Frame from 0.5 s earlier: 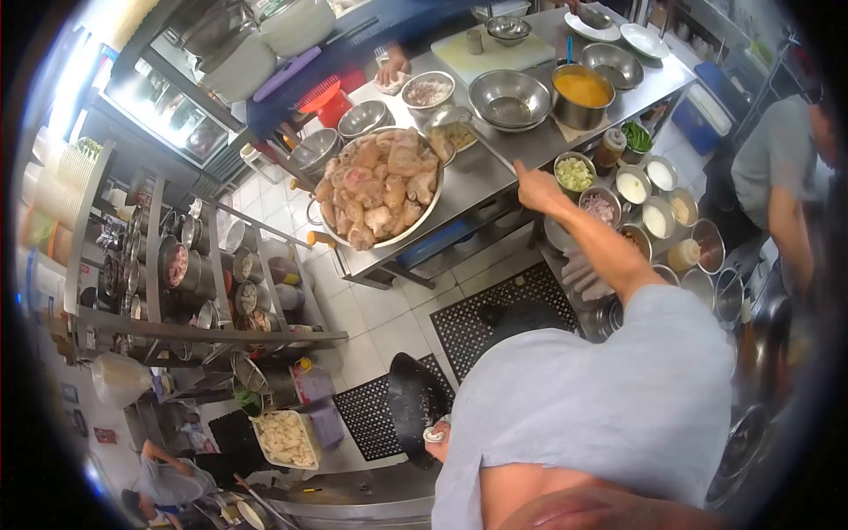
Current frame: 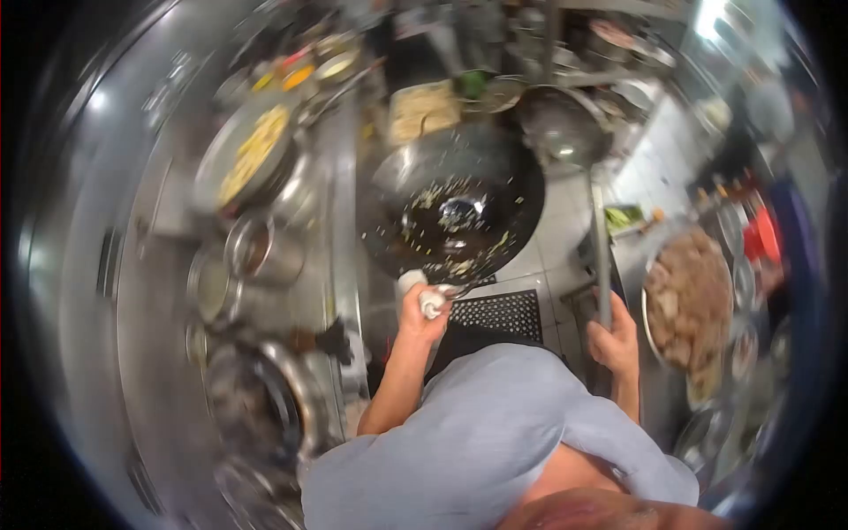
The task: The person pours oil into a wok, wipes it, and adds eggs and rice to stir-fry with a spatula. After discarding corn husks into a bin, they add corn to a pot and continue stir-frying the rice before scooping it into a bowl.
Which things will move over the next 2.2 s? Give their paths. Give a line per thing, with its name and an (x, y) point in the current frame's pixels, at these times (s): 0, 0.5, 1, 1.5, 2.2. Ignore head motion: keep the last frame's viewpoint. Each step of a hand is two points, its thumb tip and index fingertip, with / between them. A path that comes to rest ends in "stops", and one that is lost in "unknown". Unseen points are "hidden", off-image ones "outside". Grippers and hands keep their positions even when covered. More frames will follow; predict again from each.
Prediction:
black wok: (453, 205) (288, 374) (257, 400) (282, 367) (282, 367)
long-handled metal ladle: (595, 203) (325, 299) (252, 274) (241, 247) (295, 342)
white cloth: (424, 297) (356, 446) (278, 435) (369, 418) (563, 348)
left hand: (424, 286)/(426, 285) (340, 441)/(344, 441) (273, 432)/(276, 430) (352, 433)/(360, 415) (563, 376)/(553, 371)
right hand: (592, 329)/(597, 290) (457, 372)/(438, 354) (272, 273)/(276, 275) (270, 236)/(272, 240) (354, 296)/(353, 315)

